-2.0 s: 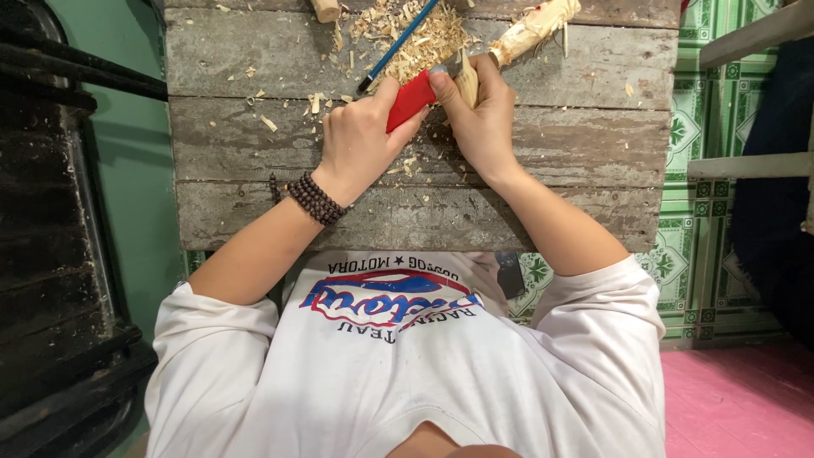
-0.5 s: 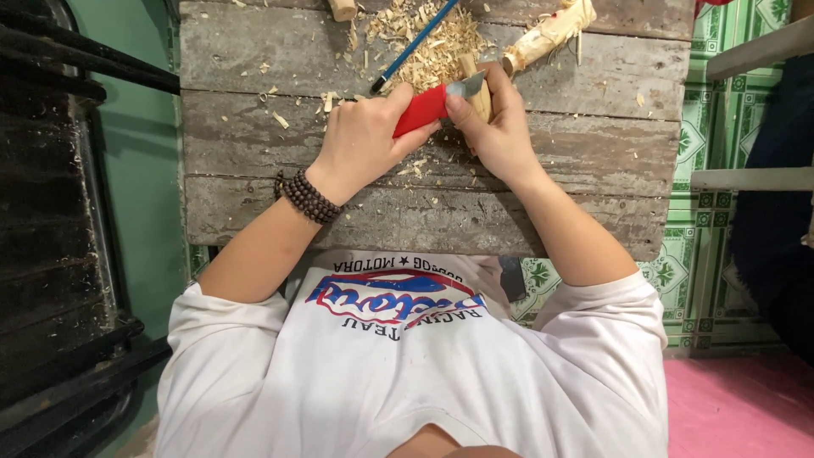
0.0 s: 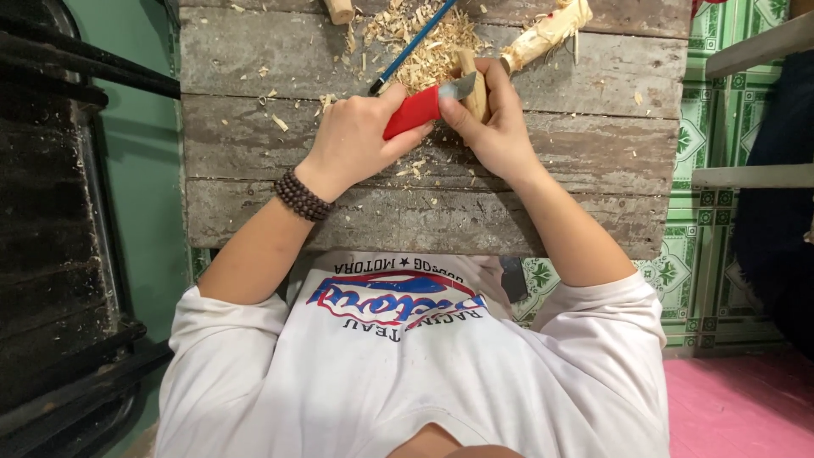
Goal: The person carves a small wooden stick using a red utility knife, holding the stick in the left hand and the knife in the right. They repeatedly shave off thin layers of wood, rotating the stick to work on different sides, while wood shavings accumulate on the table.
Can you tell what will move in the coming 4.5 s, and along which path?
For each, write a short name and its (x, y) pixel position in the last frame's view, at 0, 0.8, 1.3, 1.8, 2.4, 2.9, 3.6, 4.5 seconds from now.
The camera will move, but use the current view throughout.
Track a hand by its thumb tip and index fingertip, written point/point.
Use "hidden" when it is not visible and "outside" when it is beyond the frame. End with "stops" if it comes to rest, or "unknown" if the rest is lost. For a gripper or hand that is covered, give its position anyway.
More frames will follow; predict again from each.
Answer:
red utility knife: (415, 111) (423, 106) (419, 117) (412, 117) (415, 116) (417, 120) (418, 129) (397, 99)
small wooden stick with a narrow carved neck: (473, 89) (476, 92) (476, 91) (476, 96) (475, 101) (474, 103) (474, 109) (465, 97)
left hand: (428, 128)/(397, 110) (429, 123)/(400, 96) (428, 126)/(433, 149) (417, 113)/(432, 109) (428, 117)/(423, 130) (429, 123)/(420, 141) (430, 143)/(412, 124) (427, 112)/(427, 114)
right hand: (443, 100)/(454, 77) (446, 86)/(460, 89) (449, 107)/(463, 84) (446, 110)/(458, 98) (444, 106)/(454, 94) (442, 107)/(457, 101) (438, 133)/(457, 112) (438, 116)/(450, 79)

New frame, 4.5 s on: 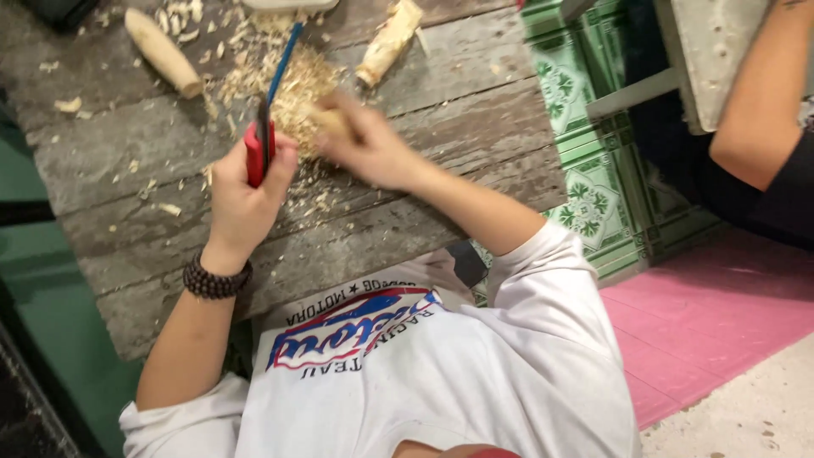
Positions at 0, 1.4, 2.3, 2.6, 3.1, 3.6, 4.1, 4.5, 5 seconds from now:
red utility knife: (259, 150) (233, 154) (245, 152) (227, 162) (223, 87) (273, 126) (291, 122) stops
small wooden stick with a narrow carved neck: (331, 122) (382, 69) (372, 83) (379, 80) (386, 70) (331, 141) (339, 126) stops
left hand: (294, 152)/(297, 152) (261, 142)/(269, 163) (266, 144)/(251, 142) (271, 151)/(271, 108) (254, 72)/outside (292, 135)/(284, 107) (289, 141)/(275, 118) (280, 133)/(266, 110) (284, 134)/(267, 110)
right hand: (313, 148)/(310, 111) (358, 79)/(359, 52) (365, 56)/(348, 68) (397, 47)/(349, 55) (402, 29)/(358, 57) (317, 113)/(299, 119) (334, 94)/(321, 108) (324, 120)/(315, 106) (324, 121)/(316, 111)

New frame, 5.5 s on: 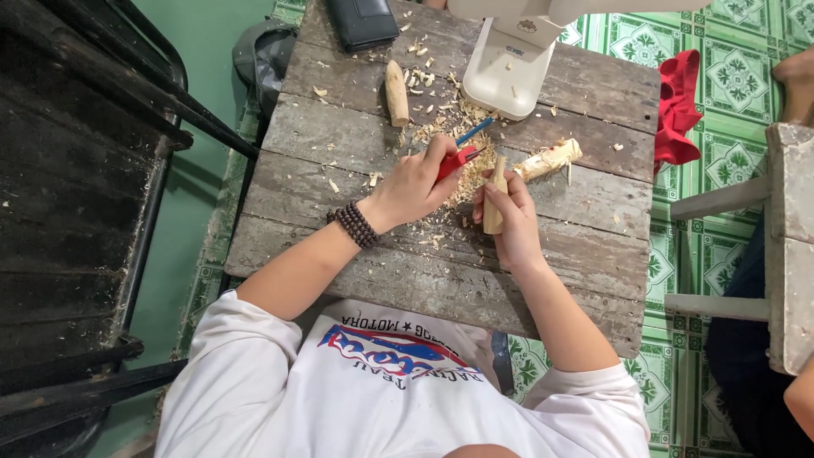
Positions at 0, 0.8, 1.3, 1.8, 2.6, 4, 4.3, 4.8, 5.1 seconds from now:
red utility knife: (452, 163) (456, 172) (451, 166) (455, 175) (449, 175) (451, 179) stops
left hand: (460, 174)/(455, 159) (472, 183)/(454, 175) (466, 171)/(448, 177) (472, 182)/(453, 183) (469, 181)/(446, 184) (467, 185)/(445, 194) (467, 188)/(446, 189) (463, 191)/(445, 181) (463, 191)/(445, 182)

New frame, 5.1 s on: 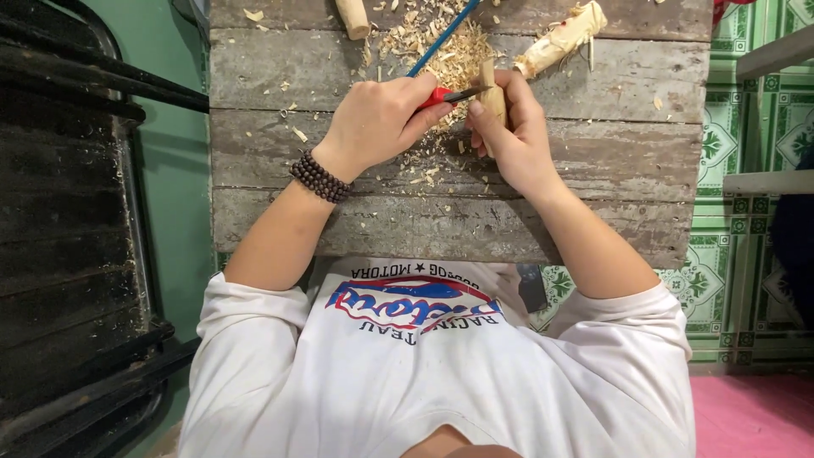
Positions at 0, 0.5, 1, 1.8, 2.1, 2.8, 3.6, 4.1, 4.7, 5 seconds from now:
red utility knife: (435, 98) (432, 90) (438, 103) (443, 95) (433, 102) (444, 114) (413, 81) stops
small wooden stick with a narrow carved neck: (491, 103) (494, 100) (494, 104) (498, 102) (495, 102) (495, 97) (480, 115) (485, 100) (475, 101) (475, 100)
left hand: (447, 110)/(425, 102) (439, 93)/(437, 69) (427, 111)/(438, 80) (432, 84)/(433, 75) (458, 106)/(433, 87) (441, 118)/(443, 92) (430, 87)/(410, 62) (434, 84)/(424, 75) (437, 85)/(410, 86) (437, 85)/(409, 86)
right hand: (473, 104)/(475, 91) (474, 100)/(472, 80) (454, 126)/(474, 94) (466, 107)/(479, 102) (468, 105)/(481, 95) (472, 117)/(479, 85) (457, 118)/(463, 104) (470, 105)/(469, 85) (462, 116)/(461, 76) (461, 115)/(464, 74)

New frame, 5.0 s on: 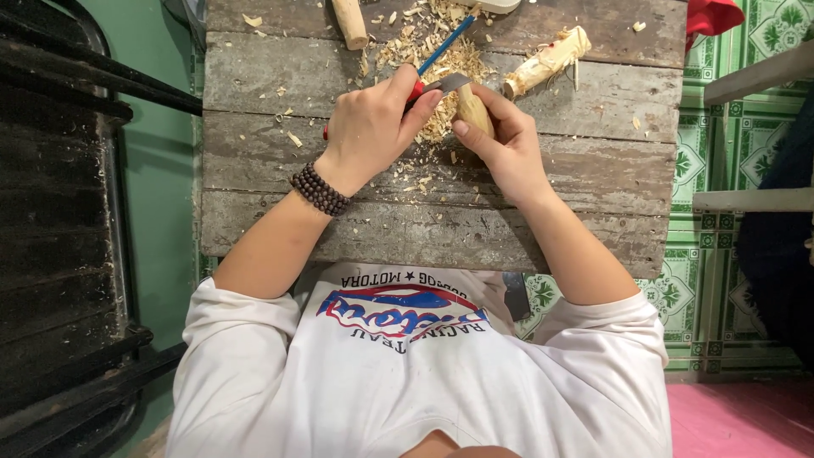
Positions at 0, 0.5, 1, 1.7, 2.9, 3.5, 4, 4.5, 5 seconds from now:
red utility knife: (415, 92) (413, 90) (419, 105) (416, 98) (431, 106) (431, 113) (443, 115) stops
left hand: (437, 96)/(408, 96) (436, 94)/(409, 94) (443, 110)/(413, 109) (440, 102)/(410, 102) (446, 114)/(428, 98) (421, 107)/(438, 84) (436, 103)/(441, 92) (435, 133)/(445, 94) (432, 116)/(437, 88)
right hand: (458, 126)/(462, 87) (458, 126)/(461, 88) (458, 125)/(459, 86) (454, 130)/(457, 95) (457, 129)/(453, 100) (452, 133)/(462, 97) (458, 119)/(471, 103) (451, 133)/(459, 106) (455, 124)/(463, 112)

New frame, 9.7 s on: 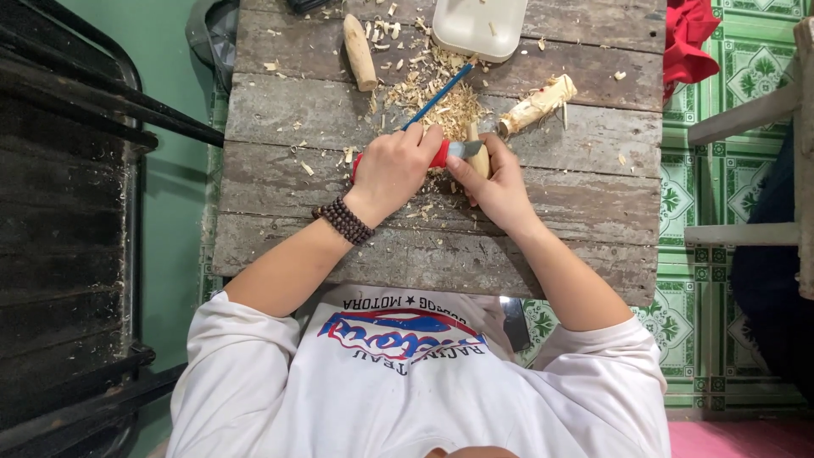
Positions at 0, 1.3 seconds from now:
left hand: (429, 146)/(432, 137) (447, 167)/(439, 142)

